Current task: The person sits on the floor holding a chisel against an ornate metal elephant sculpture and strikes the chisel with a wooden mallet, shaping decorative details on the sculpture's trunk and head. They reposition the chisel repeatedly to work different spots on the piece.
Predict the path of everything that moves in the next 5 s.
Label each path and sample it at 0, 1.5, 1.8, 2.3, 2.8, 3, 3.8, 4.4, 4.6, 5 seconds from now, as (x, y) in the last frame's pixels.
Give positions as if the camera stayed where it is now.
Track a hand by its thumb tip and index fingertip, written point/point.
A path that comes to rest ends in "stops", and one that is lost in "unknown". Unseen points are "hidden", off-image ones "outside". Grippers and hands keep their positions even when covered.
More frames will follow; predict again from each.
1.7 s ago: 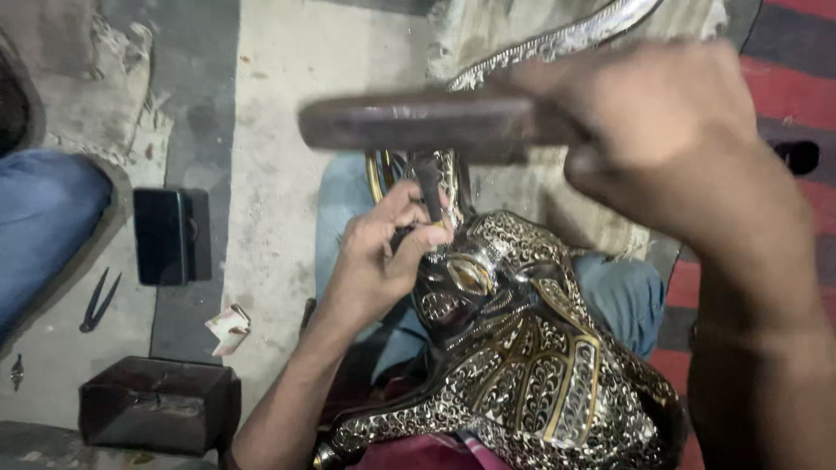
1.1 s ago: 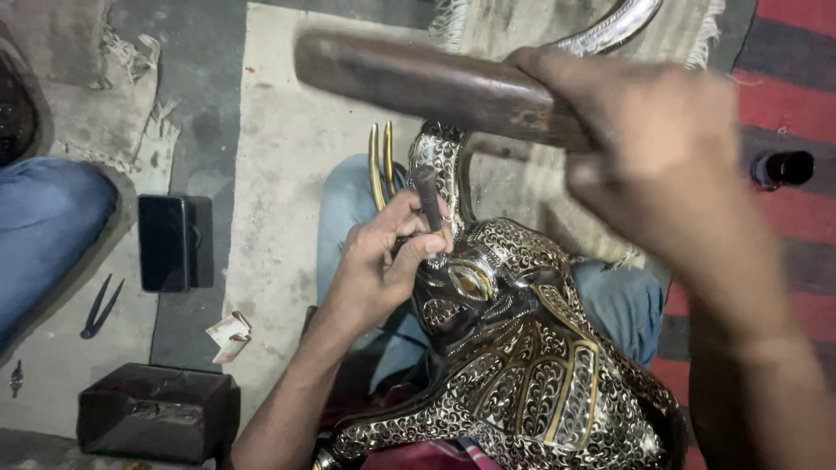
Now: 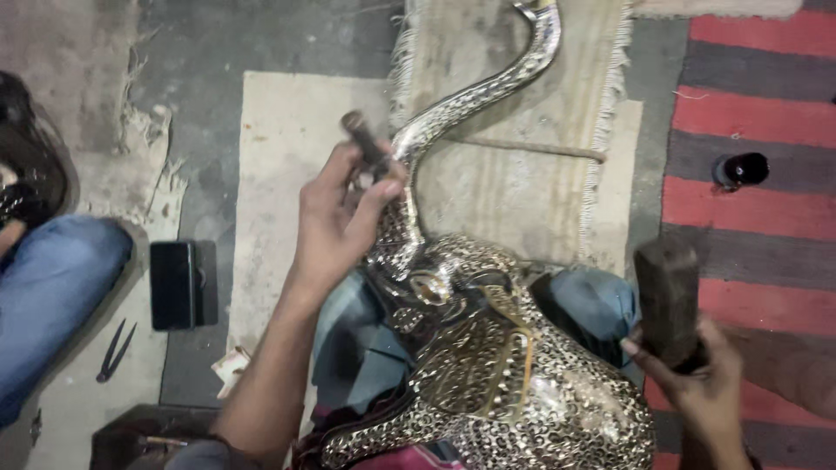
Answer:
ornate metal elephant sculpture: (483, 352) (493, 321) (494, 347) (569, 443) (604, 448) (547, 394) (493, 372) (519, 394) (519, 390) (530, 395)
wooden mallet: (671, 313) (676, 382) (719, 401) outside outside outside outside outside outside outside
small metal chisel: (368, 146) (387, 317) (389, 310) (421, 301) hidden hidden hidden (439, 295) (416, 280) (426, 355)
left hand: (392, 182)/(387, 151) (383, 347)/(379, 339) (384, 337)/(384, 328) (426, 331)/(444, 312) (559, 378)/(572, 355) (565, 376)/(579, 364) (423, 296)/(442, 290) (451, 292)/(475, 304) (420, 294)/(438, 299) (422, 402)/(439, 372)
right hand: (628, 344)/(648, 325) (591, 384)/(625, 362) (643, 428)/(664, 365) outside outside outside outside/(673, 429) outside/(646, 438) outside/(607, 445) outside/(588, 445)

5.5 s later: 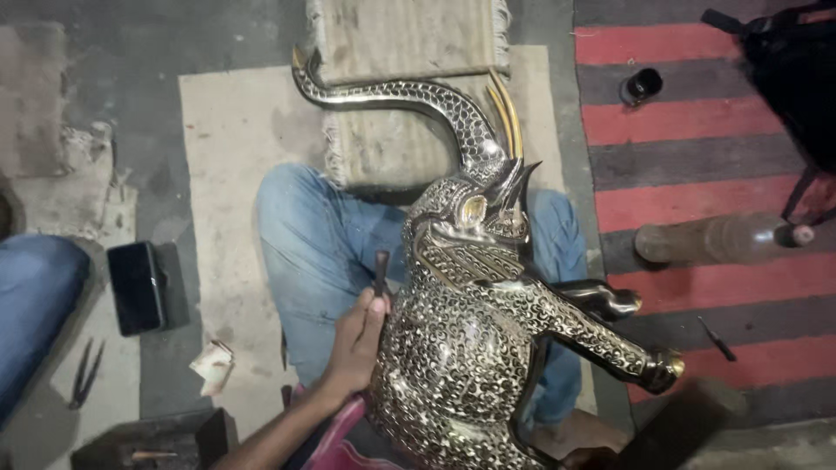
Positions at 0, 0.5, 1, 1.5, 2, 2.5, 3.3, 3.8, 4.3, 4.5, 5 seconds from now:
ornate metal elephant sculpture: (468, 294) (462, 277) stops
wooden mallet: (679, 428) (712, 365) (741, 177) (513, 62) (407, 64) (452, 100) (448, 91) (457, 100) (451, 96) (448, 92) (414, 50)
small metal chisel: (380, 277) (400, 130) (438, 152) (438, 156) (435, 163) (443, 170) (436, 166) (436, 167) (435, 168) (434, 164) (418, 151)
left hand: (374, 303)/(383, 314) (412, 161)/(416, 148) (455, 172)/(451, 145) (453, 177)/(452, 157) (453, 181)/(455, 169) (439, 177)/(442, 170) (442, 179)/(447, 172) (444, 178)/(448, 173) (442, 177)/(447, 171) (443, 176)/(453, 172) (442, 172)/(435, 154)
right hand: (567, 386)/(579, 366) (658, 352)/(673, 337) (671, 246)/(679, 246) (558, 83)/(519, 4) (505, 70)/(460, 22) (499, 85)/(475, 54) (491, 85)/(478, 39) (516, 103)/(486, 51) (501, 94)/(481, 52) (513, 87)/(500, 55) (497, 58)/(480, 37)

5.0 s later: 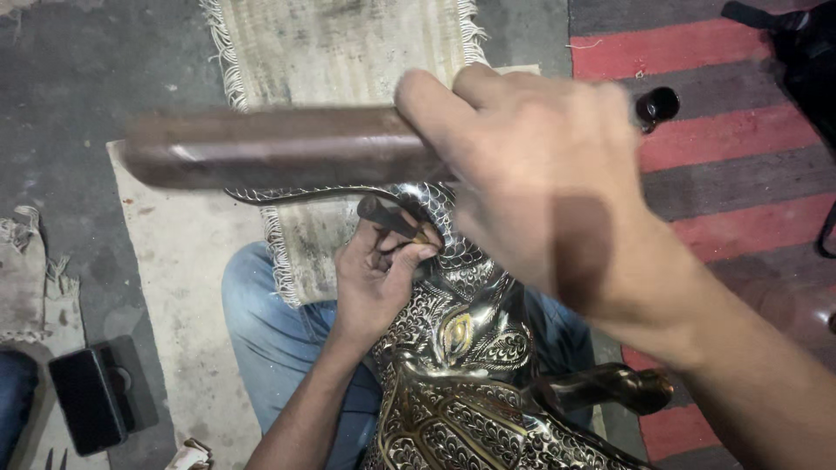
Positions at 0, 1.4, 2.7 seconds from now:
wooden mallet: (366, 146) (694, 165) (628, 283)
small metal chisel: (393, 222) (488, 220) (498, 264)
left hand: (424, 244)/(414, 223) (471, 260)/(497, 214) (492, 271)/(528, 276)
right hand: (478, 145)/(452, 123) (615, 276)/(641, 236) (639, 283)/(658, 266)

